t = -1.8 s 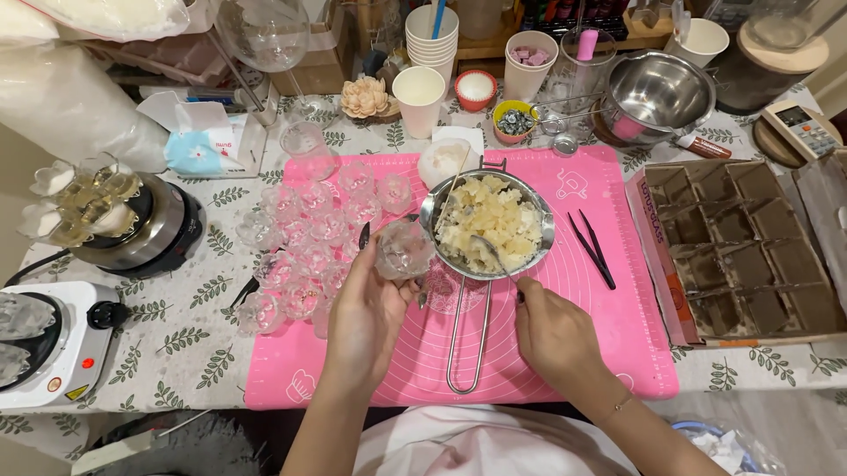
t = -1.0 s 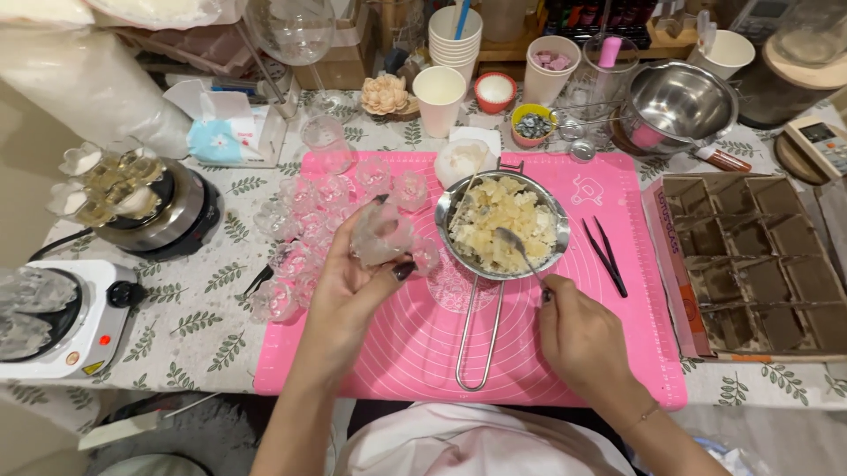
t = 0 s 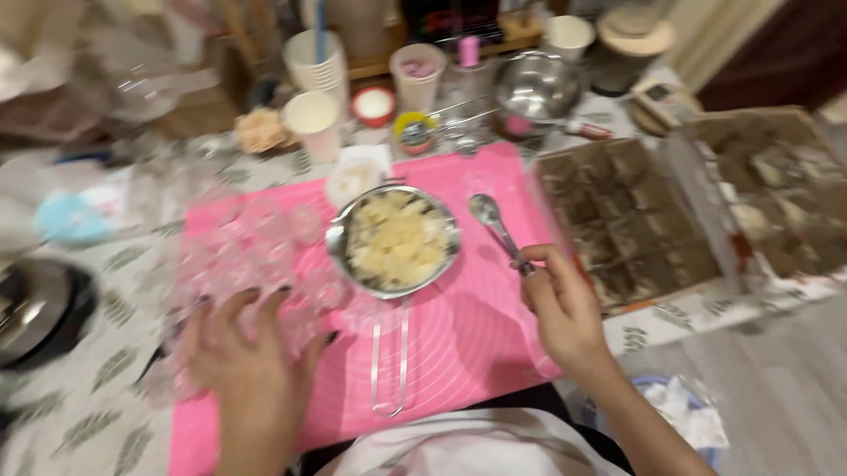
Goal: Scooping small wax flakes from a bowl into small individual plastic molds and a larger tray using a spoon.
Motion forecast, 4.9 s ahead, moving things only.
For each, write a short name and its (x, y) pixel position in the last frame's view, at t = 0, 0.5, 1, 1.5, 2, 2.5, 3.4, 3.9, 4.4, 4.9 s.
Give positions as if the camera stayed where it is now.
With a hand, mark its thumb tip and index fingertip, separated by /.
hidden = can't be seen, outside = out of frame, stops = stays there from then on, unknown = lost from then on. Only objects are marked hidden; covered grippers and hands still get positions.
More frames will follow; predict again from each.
metal spoon: (498, 227) (845, 220) outside outside outside (489, 196) (389, 270) (401, 278) (404, 275) (405, 251)
clear flower-shaped cup: (748, 218) (748, 218) (760, 195) (740, 203) (739, 98) (397, 245) (370, 276) (369, 295) (372, 290) (377, 275)
left hand: (318, 330)/(278, 298) (718, 229)/(756, 174) (756, 204)/(817, 131) (733, 211)/(798, 143) (764, 115)/(770, 62) (431, 264)/(411, 225) (386, 288)/(361, 250) (386, 323)/(378, 281) (384, 321)/(397, 288) (387, 302)/(399, 272)
right hand: (531, 274)/(519, 266) outside/(838, 264) outside outside outside (553, 237)/(530, 225) (416, 283)/(406, 262) (431, 273)/(413, 271) (428, 275)/(411, 289) (430, 246)/(417, 263)

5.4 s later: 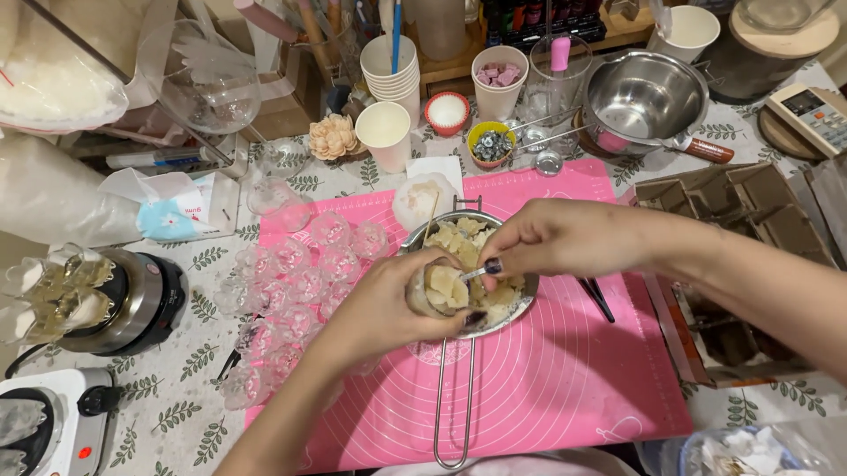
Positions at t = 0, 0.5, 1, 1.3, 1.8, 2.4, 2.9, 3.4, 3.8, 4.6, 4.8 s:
metal spoon: (471, 275) (457, 268) (461, 264) (463, 260) (506, 249) (464, 256) (469, 248) (471, 226) (474, 228) stops
clear flower-shaped cup: (439, 290) (428, 267) (430, 260) (422, 259) (421, 265) (439, 264) (442, 258) (421, 233) (419, 248) (440, 246) (439, 245)
left hand: (464, 326)/(456, 279) (452, 302)/(442, 251) (453, 298)/(451, 248) (450, 293)/(445, 248) (432, 288)/(423, 242) (443, 287)/(456, 247) (449, 279)/(456, 242) (437, 280)/(441, 213) (416, 235)/(431, 221) (447, 239)/(459, 235) (445, 243)/(456, 240)
right hand: (497, 273)/(479, 290) (480, 267)/(463, 277) (486, 261)/(489, 282) (486, 259)/(492, 280) (543, 268)/(539, 256) (510, 280)/(491, 248) (516, 265)/(520, 249) (510, 208)/(482, 194) (477, 232)/(465, 216) (498, 223)/(477, 222) (500, 223)/(480, 221)

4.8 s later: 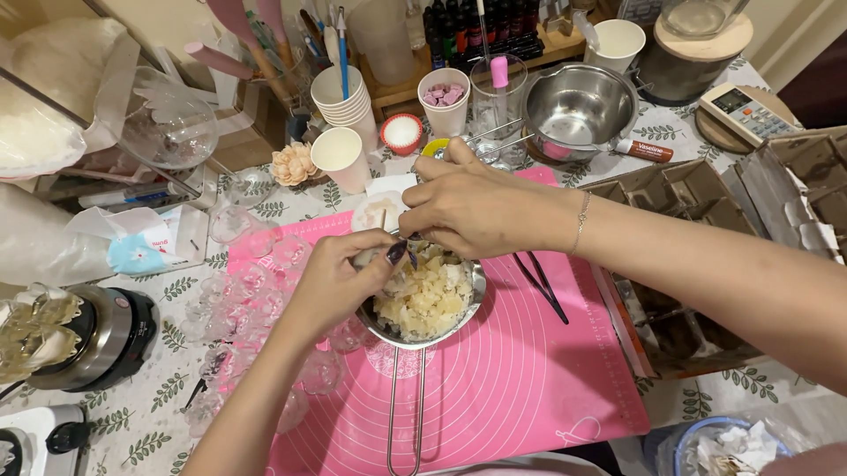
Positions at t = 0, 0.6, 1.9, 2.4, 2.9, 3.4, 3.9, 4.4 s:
metal spoon: (408, 249) (399, 242) (377, 278) (380, 296) (380, 284) (357, 299) (382, 299) (369, 299)
clear flower-shaped cup: (380, 264) (381, 269) (345, 278) (353, 297) (350, 286) (341, 282) (358, 281) (353, 276)
left hand: (384, 262)/(398, 259) (375, 237)/(393, 247) (301, 247)/(358, 257) (327, 244)/(378, 284) (308, 243)/(371, 270) (309, 245)/(351, 258) (318, 250)/(364, 257) (307, 252)/(354, 249)
right hand: (428, 240)/(410, 240) (419, 253)/(404, 244) (430, 301)/(416, 275) (406, 298)/(400, 291) (415, 299)/(419, 293) (383, 315)/(371, 333) (414, 318)/(401, 334) (393, 320)/(379, 336)

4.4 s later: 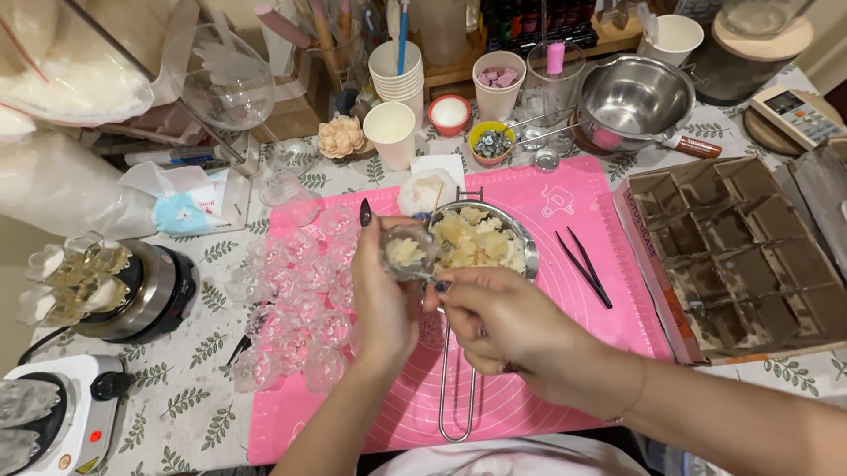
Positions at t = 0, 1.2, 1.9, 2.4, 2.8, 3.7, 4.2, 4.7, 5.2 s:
metal spoon: (426, 274) (433, 282) (474, 273) (475, 272) (479, 268) (507, 273) (521, 260) (794, 250) outside
clear flower-shaped cup: (408, 251) (425, 256) (411, 265) (435, 275) (426, 274) (220, 395) (295, 411) hidden hidden
left hand: (366, 224)/(409, 226) (386, 250)/(414, 239) (373, 260)/(402, 245) (397, 252)/(401, 239) (405, 261)/(395, 248) (221, 439)/(176, 395) (309, 436)/(250, 408) (621, 337)/(624, 268) outside
right hand: (448, 296)/(433, 310) (449, 304)/(442, 318) (497, 297)/(484, 315) (499, 289)/(487, 307) (498, 286)/(484, 300) (533, 286)/(520, 286) (550, 279)/(536, 269) (825, 301)/(797, 291) outside

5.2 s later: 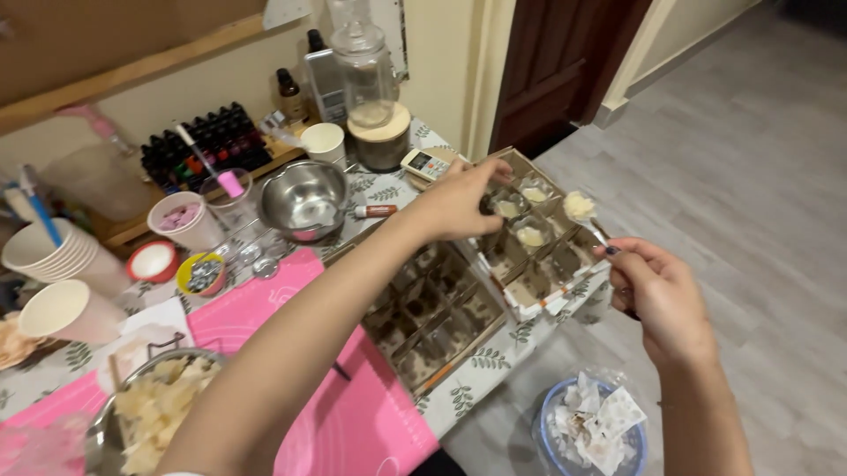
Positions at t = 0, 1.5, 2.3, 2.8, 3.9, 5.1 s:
metal spoon: (590, 222) (435, 233) (165, 460) (104, 471) (130, 387) (122, 381)
clear flower-shaped cup: (507, 206) (245, 261) outside outside (125, 417) (84, 412)
left hand: (499, 217)/(504, 164) (195, 265)/(239, 249) outside/(97, 472) outside/(115, 439) (95, 385)/(150, 383) (109, 414)/(71, 388)
right hand: (616, 255)/(600, 254) (472, 261)/(457, 262) (202, 461)/(211, 435) outside/(143, 457) (162, 375)/(140, 376) (170, 362)/(147, 373)

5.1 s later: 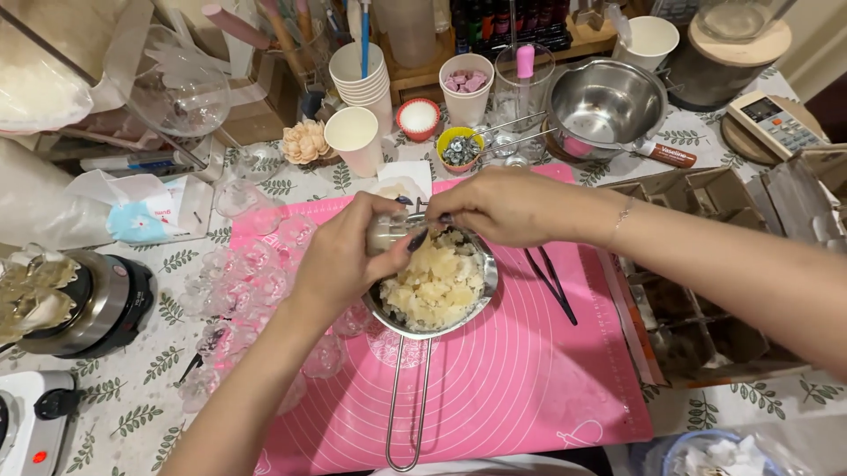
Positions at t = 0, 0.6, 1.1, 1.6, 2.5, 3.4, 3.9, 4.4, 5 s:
metal spoon: (417, 221) (410, 237) (403, 254) (384, 271) (398, 279) (372, 281) (378, 282) (414, 234) (451, 267)
clear flower-shaped cup: (392, 234) (331, 235) (370, 255) (362, 271) (381, 285) (352, 257) (352, 259) (350, 259) (345, 285)
left hand: (409, 247)/(389, 209) (304, 232)/(330, 216) (331, 226)/(371, 229) (329, 224)/(376, 249) (368, 241)/(393, 264) (294, 256)/(350, 233) (293, 257)/(344, 234) (300, 259)/(344, 238) (295, 276)/(346, 266)
right hand: (460, 225)/(434, 223) (487, 242)/(459, 216) (444, 283)/(436, 262) (446, 308)/(409, 269) (462, 309)/(422, 278) (393, 294)/(383, 312) (408, 305)/(394, 315) (454, 275)/(432, 285) (502, 299)/(491, 273)

